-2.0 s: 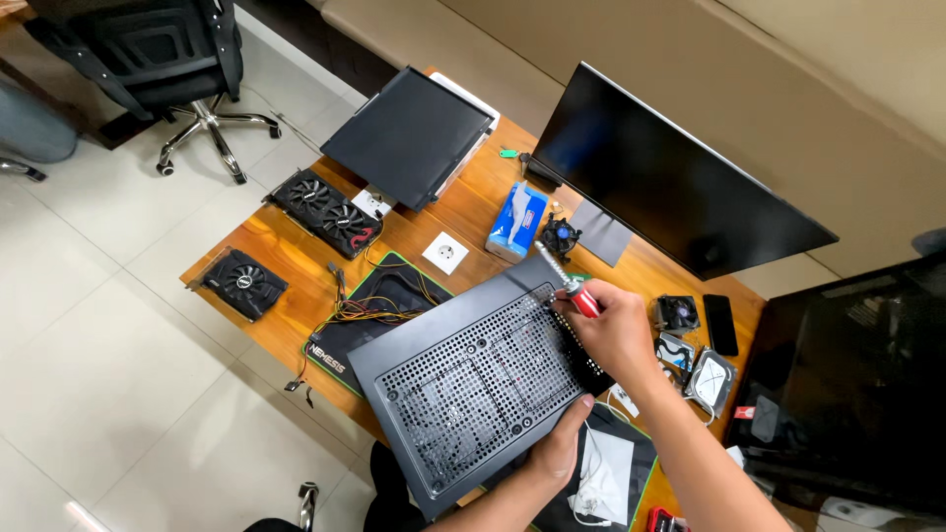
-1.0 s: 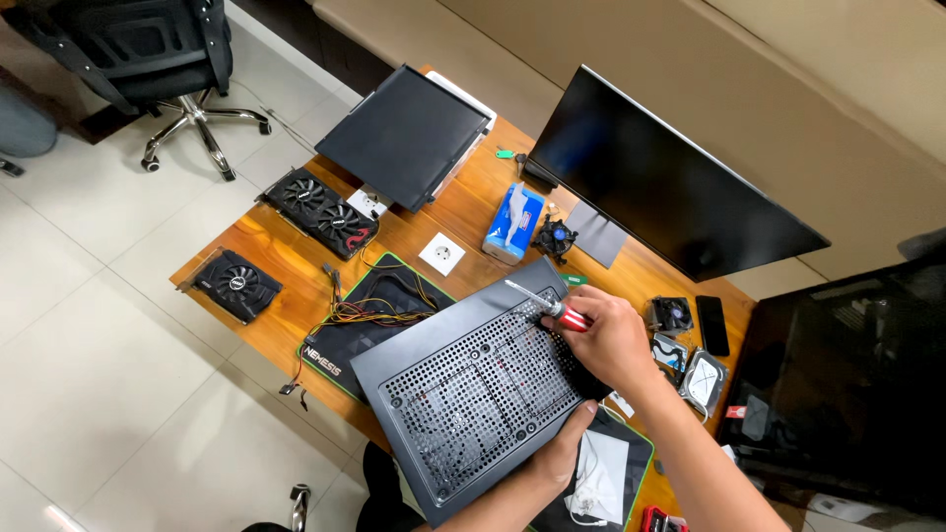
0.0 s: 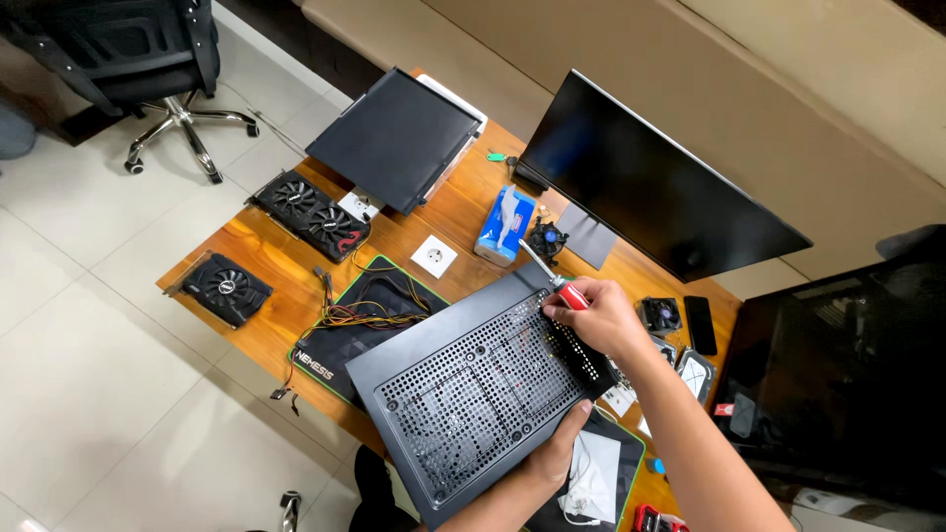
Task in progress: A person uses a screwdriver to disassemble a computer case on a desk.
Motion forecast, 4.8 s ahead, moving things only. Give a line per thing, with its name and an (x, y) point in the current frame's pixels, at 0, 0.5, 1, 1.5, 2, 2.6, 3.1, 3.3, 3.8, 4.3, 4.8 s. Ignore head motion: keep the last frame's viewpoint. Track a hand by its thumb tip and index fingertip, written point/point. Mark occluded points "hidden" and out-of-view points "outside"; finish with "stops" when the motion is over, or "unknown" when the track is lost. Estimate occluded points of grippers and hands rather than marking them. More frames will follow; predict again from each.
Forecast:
red-handled screwdriver: (565, 290) (566, 286) (565, 291) (553, 311) (556, 310) (559, 308) (562, 305) (557, 306) (552, 305) (564, 308) (561, 304)

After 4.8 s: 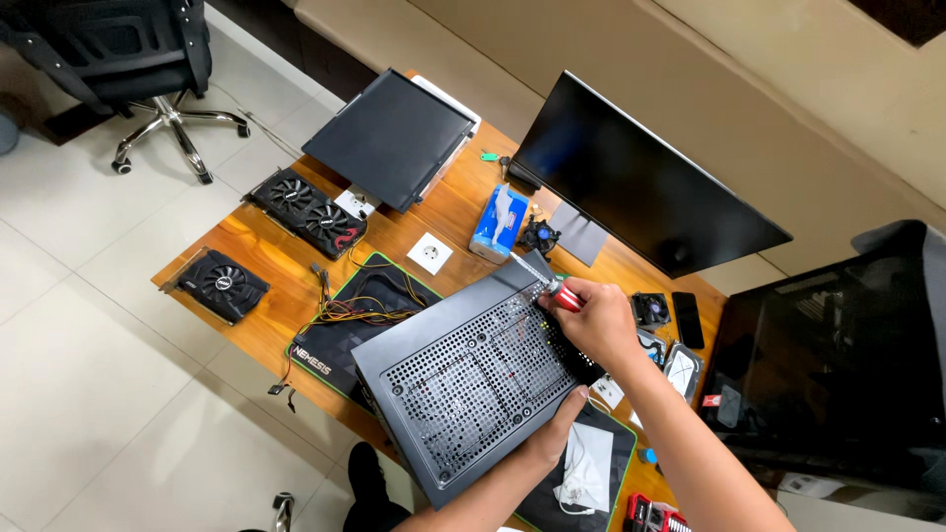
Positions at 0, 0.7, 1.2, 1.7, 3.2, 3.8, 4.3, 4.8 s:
red-handled screwdriver: (559, 293) (557, 291) (581, 276) (621, 299) (578, 272) (573, 270) (569, 273) (582, 272)
left hand: (588, 388)/(571, 359) (584, 386)/(576, 353) (589, 392)/(588, 380) (587, 513)/(610, 491) (524, 290)/(533, 289) (522, 292)/(531, 290) (521, 292)/(530, 291) (544, 294)/(554, 284)
right hand: (546, 306)/(549, 302) (541, 298)/(549, 304) (570, 284)/(574, 292) (635, 311)/(626, 293) (598, 276)/(596, 268) (593, 279)/(586, 263) (587, 279)/(579, 261) (614, 289)/(577, 252)

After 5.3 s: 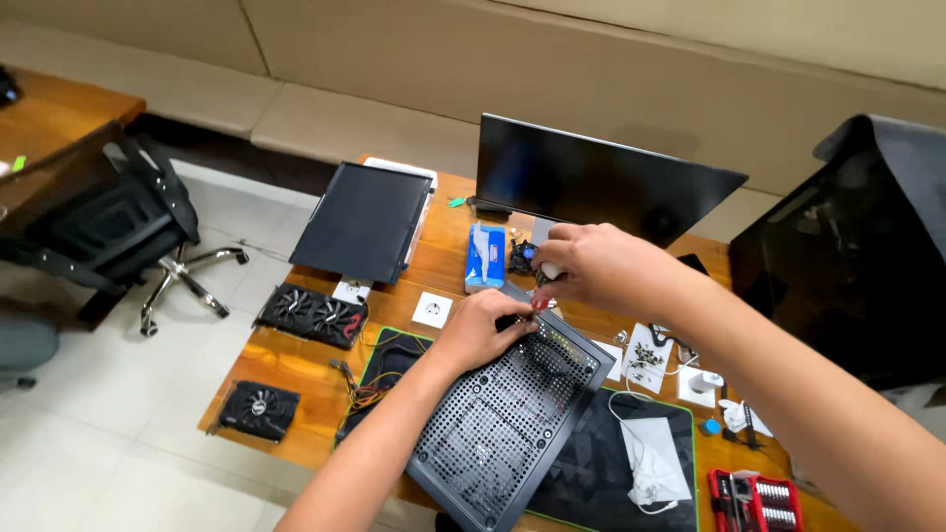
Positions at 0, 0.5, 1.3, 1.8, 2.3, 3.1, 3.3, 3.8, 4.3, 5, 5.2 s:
left hand: (531, 325)/(532, 315) (539, 323)/(538, 306) (561, 302)/(552, 289) (557, 314)/(543, 308) (551, 313)/(543, 306) (556, 319)/(553, 301) (556, 316)/(545, 303) (552, 316)/(548, 302) (552, 310)/(544, 306) (555, 319)/(545, 308) (557, 321)/(548, 304)
right hand: (541, 296)/(539, 266) (521, 263)/(557, 274) (543, 285)/(569, 273) (549, 300)/(560, 280) (546, 305)/(553, 282) (557, 294)/(547, 296) (545, 309)/(548, 293) (549, 312)/(551, 295) (533, 305)/(552, 283) (539, 322)/(544, 301) (550, 319)/(549, 299)

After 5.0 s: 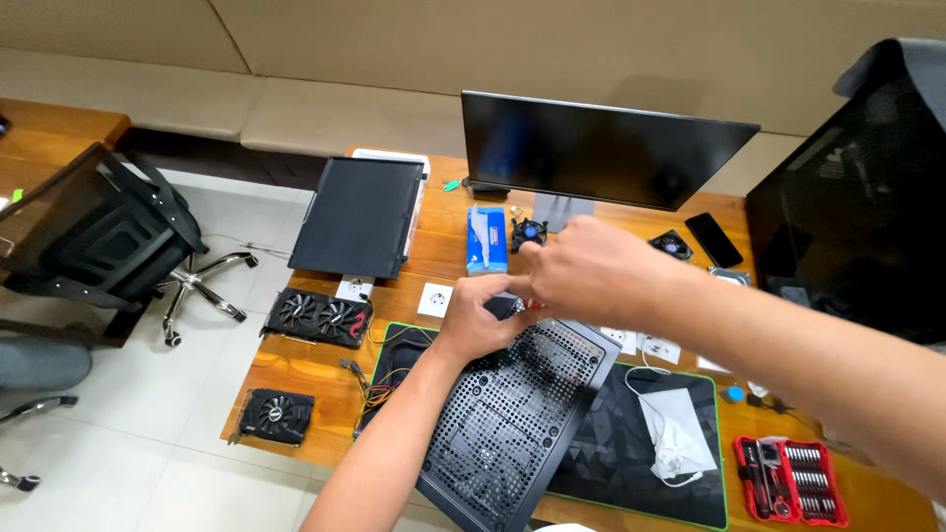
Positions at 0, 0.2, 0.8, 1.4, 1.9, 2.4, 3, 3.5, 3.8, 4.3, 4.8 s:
left hand: (550, 311)/(537, 301) (551, 313)/(541, 296) (546, 310)/(536, 299) (547, 318)/(540, 300) (509, 301)/(528, 291) (490, 284)/(514, 269) (498, 291)/(524, 283) (506, 301)/(526, 302) (507, 305)/(527, 309) stops
right hand: (532, 318)/(537, 293) (542, 314)/(541, 291) (542, 300)/(548, 292) (547, 313)/(552, 292) (535, 289)/(552, 289) (537, 296)/(553, 274) (536, 299)/(566, 294) (554, 298)/(569, 299) (539, 300)/(559, 284) (546, 308)/(569, 293) (545, 296)/(563, 300)

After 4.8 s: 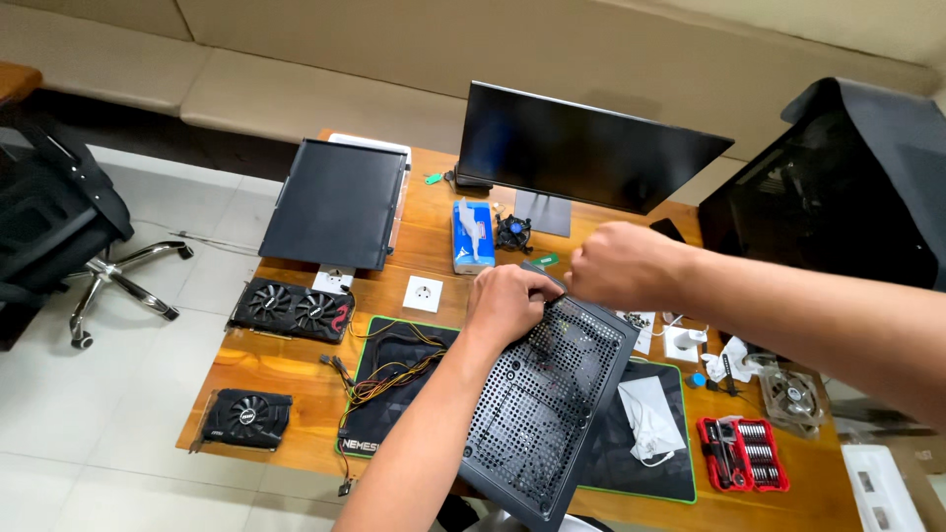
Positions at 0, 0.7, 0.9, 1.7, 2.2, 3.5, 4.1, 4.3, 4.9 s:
red-handled screwdriver: (568, 281) (567, 282) (574, 284) (569, 286) (563, 292) (571, 282) (709, 388) (700, 422) (713, 435)
left hand: (536, 293)/(556, 297) (535, 293)/(555, 298) (535, 294)/(556, 295) (534, 296)/(555, 297) (531, 292)/(552, 296) (536, 294)/(556, 292) (558, 298)/(548, 254) (560, 302)/(552, 261) (550, 305)/(562, 266)
right hand: (584, 279)/(602, 282) (582, 281)/(589, 282) (566, 283)/(591, 268) (573, 288)/(587, 276) (569, 297)/(580, 284) (578, 287)/(606, 283) (705, 355)/(691, 373) (674, 413)/(687, 450) (688, 423)/(695, 443)

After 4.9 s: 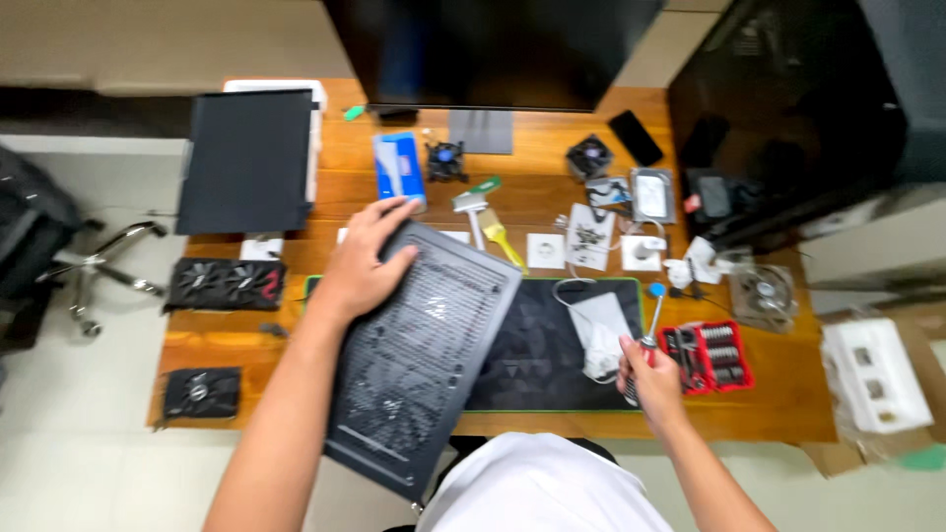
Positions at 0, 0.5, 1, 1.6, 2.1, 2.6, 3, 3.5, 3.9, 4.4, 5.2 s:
black computer case with mesh panel: (417, 359) (421, 358) (428, 353) (420, 354) (412, 361) (399, 364) stops
red-handled screwdriver: (647, 349) (644, 366) (598, 344) (604, 345) (640, 329) (543, 282) (533, 281) (540, 275) (536, 272) (532, 265) (574, 277)
left hand: (413, 251)/(420, 203) (425, 250)/(428, 210) (428, 250)/(430, 209) (429, 246)/(426, 206) (428, 249)/(425, 213) (479, 297)/(481, 293) (479, 301)/(478, 297) (481, 298)/(480, 294) (478, 297)/(478, 295) (480, 295)/(480, 292) (488, 292)/(487, 291)
right hand: (622, 340)/(629, 359) (623, 364)/(629, 362) (588, 351)/(589, 348) (592, 345)/(597, 354) (606, 329)/(608, 326) (506, 298)/(506, 285) (494, 291)/(496, 277) (502, 296)/(504, 281) (499, 299)/(499, 282) (500, 299)/(500, 284) (575, 294)/(562, 267)

